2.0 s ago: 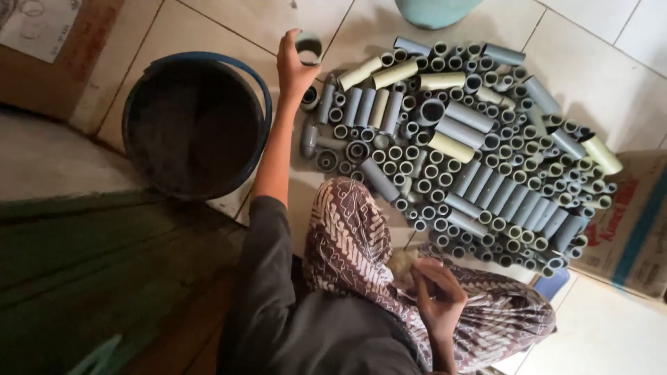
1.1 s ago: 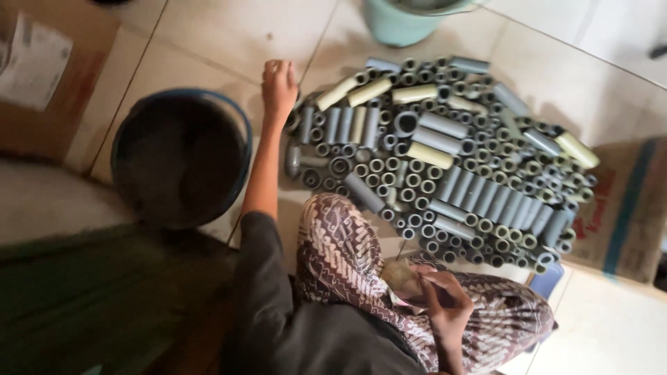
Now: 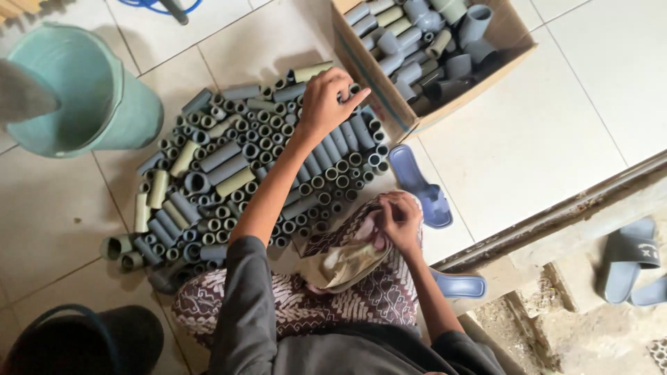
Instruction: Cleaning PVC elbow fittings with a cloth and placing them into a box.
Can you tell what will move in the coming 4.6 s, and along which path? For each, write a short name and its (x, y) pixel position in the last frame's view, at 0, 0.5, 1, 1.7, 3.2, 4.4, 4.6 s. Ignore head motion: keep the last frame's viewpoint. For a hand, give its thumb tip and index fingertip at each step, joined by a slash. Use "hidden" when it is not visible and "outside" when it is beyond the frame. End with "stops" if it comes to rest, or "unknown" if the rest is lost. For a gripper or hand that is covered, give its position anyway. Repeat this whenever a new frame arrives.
grey PVC elbow fitting: hidden outside outside (351, 112) (271, 319) (278, 341) (281, 344)
stained pink and beige cloth: (346, 260) (357, 248) (365, 240) (348, 263) (285, 373) (299, 370) (299, 373)
left hand: (367, 91)/(342, 101) outside outside (356, 119)/(348, 106) (292, 343)/(262, 302) (301, 371)/(266, 330) (305, 371)/(268, 332)
right hand: (380, 199)/(381, 201) (386, 190)/(382, 191) (385, 187)/(380, 187) (380, 198)/(381, 198) (283, 353)/(280, 353) (299, 362)/(301, 354) (295, 365)/(296, 356)

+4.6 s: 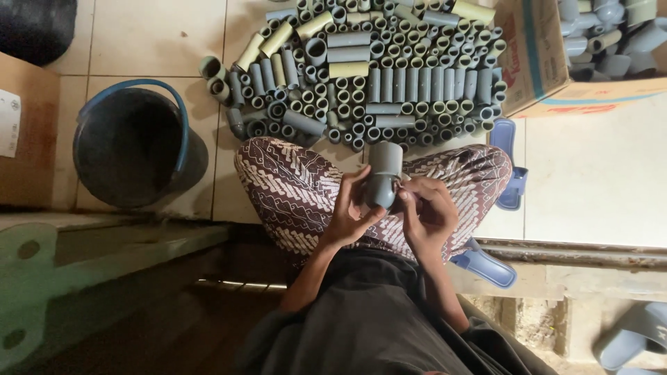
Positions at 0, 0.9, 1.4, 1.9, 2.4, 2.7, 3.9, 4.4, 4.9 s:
grey PVC elbow fitting: (384, 177) (379, 164) (377, 157) (369, 159) (370, 169) (375, 175) stops
stained pink and beige cloth: (399, 199) (381, 209) (384, 207) (383, 209) (383, 210) (389, 210) stops
left hand: (386, 214)/(369, 167) (380, 196)/(358, 144) (380, 182)/(354, 138) (377, 182)/(335, 134) (365, 171)/(359, 149) (374, 180)/(370, 156) (368, 176)/(365, 157) (378, 184)/(373, 164) (374, 183)/(368, 160)
right hand: (402, 189)/(405, 183) (382, 191)/(383, 189) (389, 166)/(391, 163) (384, 166)/(385, 164) (388, 169)/(391, 165) (388, 161)/(391, 160) (375, 191)/(368, 187) (377, 199)/(371, 198) (383, 200)/(375, 200)

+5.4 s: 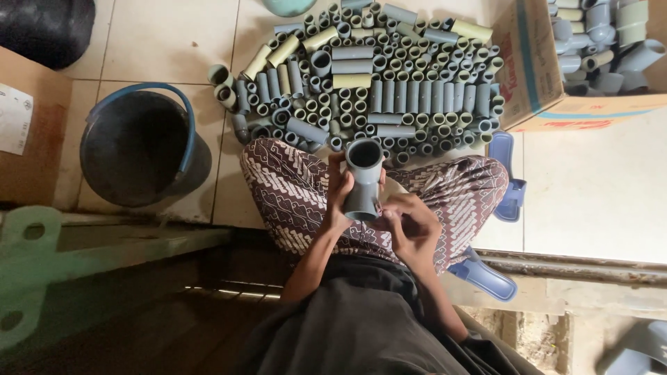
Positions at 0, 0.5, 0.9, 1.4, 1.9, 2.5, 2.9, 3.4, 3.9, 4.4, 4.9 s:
grey PVC elbow fitting: (364, 180) (357, 163) (367, 173) (366, 170) (364, 169) (348, 156) (352, 159) (358, 162) (359, 161) (371, 177) (378, 176)
stained pink and beige cloth: (389, 205) (380, 204) (382, 211) (376, 208) (376, 206) (367, 196) (371, 199) (379, 199) (383, 198) (404, 197) (416, 192)
left hand: (348, 171)/(352, 153) (355, 163)/(344, 145) (364, 196)/(352, 148) (371, 194)/(346, 146) (361, 187)/(343, 146) (354, 177)/(319, 150) (359, 180)/(324, 152) (362, 172)/(326, 153) (359, 171)/(330, 154) (370, 196)/(349, 158) (374, 198)/(370, 161)
right hand: (384, 207)/(379, 206) (392, 200)/(389, 198) (396, 188)/(394, 186) (393, 188)/(387, 182) (392, 186)/(386, 183) (374, 183)/(368, 176) (379, 172)/(375, 167) (400, 173)/(398, 169) (378, 199)/(373, 195) (404, 185)/(405, 181) (384, 192)/(382, 189)

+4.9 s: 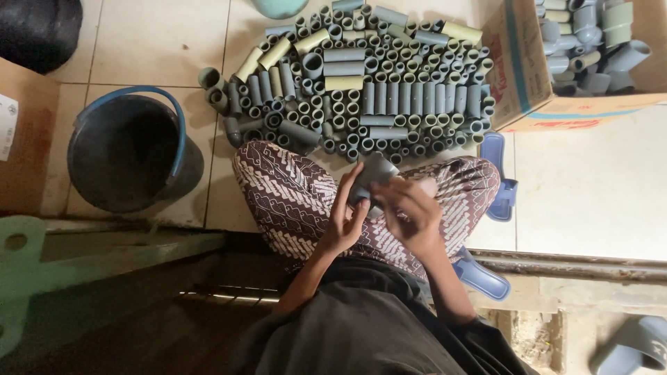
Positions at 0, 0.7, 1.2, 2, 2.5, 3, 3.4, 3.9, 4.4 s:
grey PVC elbow fitting: (372, 179) (371, 178) (376, 184) (376, 177) (373, 183) (370, 196) (357, 193) (351, 194) (365, 200)
stained pink and beige cloth: (410, 195) (409, 195) (403, 197) (391, 204) (396, 207) (400, 203) (384, 193) stops
left hand: (369, 201)/(364, 164) (373, 202)/(362, 186) (379, 204)/(372, 189) (372, 207)/(359, 172) (383, 210)/(364, 176) (381, 224)/(360, 182) (346, 202)/(354, 161) (364, 208)/(346, 165) (370, 239)/(362, 172)
right hand: (379, 195)/(376, 192) (378, 191)/(372, 195) (398, 172)/(401, 171) (377, 200)/(378, 201) (397, 185)/(392, 186) (394, 186)/(393, 186) (370, 208)/(369, 209) (359, 216)/(356, 217) (374, 211)/(371, 200)

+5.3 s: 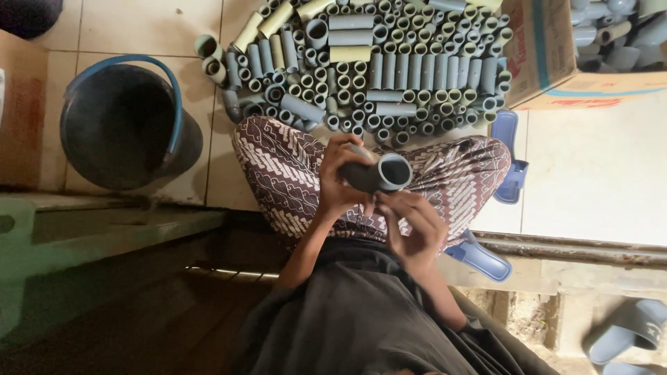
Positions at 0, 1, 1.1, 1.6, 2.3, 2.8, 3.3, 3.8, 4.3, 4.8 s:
grey PVC elbow fitting: (375, 174) (366, 170) (365, 169) (357, 169) (367, 186) (372, 209) (377, 221) (368, 181) (378, 162) (365, 159)
stained pink and beige cloth: (384, 198) (393, 181) (395, 184) (389, 201) (384, 214) (387, 239) (391, 258) (377, 238) (382, 228) (375, 231)
left hand: (383, 201)/(368, 163) (367, 189)/(347, 144) (365, 180)/(353, 150) (374, 192)/(341, 144) (374, 203)/(348, 159) (378, 223)/(366, 195) (380, 235)/(373, 208) (387, 203)/(364, 146) (378, 181)/(359, 155) (388, 169)/(354, 150)
right hand: (381, 203)/(381, 200) (391, 189)/(393, 191) (394, 185)/(393, 189) (389, 196)/(386, 193) (382, 207)/(367, 206) (394, 221)/(383, 223) (389, 235)/(386, 242) (390, 218)/(383, 238) (393, 212)/(380, 198) (377, 207)/(370, 217)

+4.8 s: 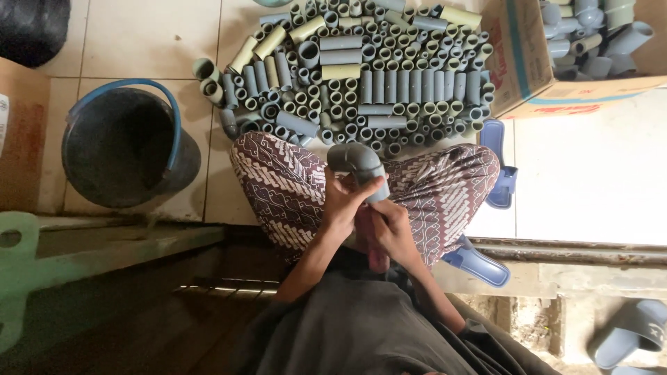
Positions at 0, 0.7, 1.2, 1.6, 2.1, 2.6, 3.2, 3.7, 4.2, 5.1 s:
grey PVC elbow fitting: (360, 168) (381, 165) (389, 176) (389, 174) (358, 154) (354, 184) (358, 198) (347, 195) (351, 197) (369, 206)
stained pink and beige cloth: (372, 237) (374, 240) (377, 246) (376, 246) (378, 244) (383, 217) (404, 238) (399, 226) (482, 210) (576, 227)
left hand: (382, 176)/(349, 160) (382, 190)/(360, 152) (369, 205)/(377, 159) (390, 203)/(370, 147) (349, 173)/(334, 137) (355, 197)/(341, 163) (357, 212)/(345, 176) (348, 208)/(333, 173) (344, 211)/(331, 176) (360, 221)/(351, 184)
right hand: (374, 214)/(367, 224) (378, 216)/(370, 225) (374, 227)/(367, 221) (379, 221)/(367, 210) (384, 243)/(370, 219) (393, 219)/(374, 198) (426, 220)/(423, 211) (426, 222)/(436, 216) (543, 224)/(555, 189) (569, 324)/(596, 205)

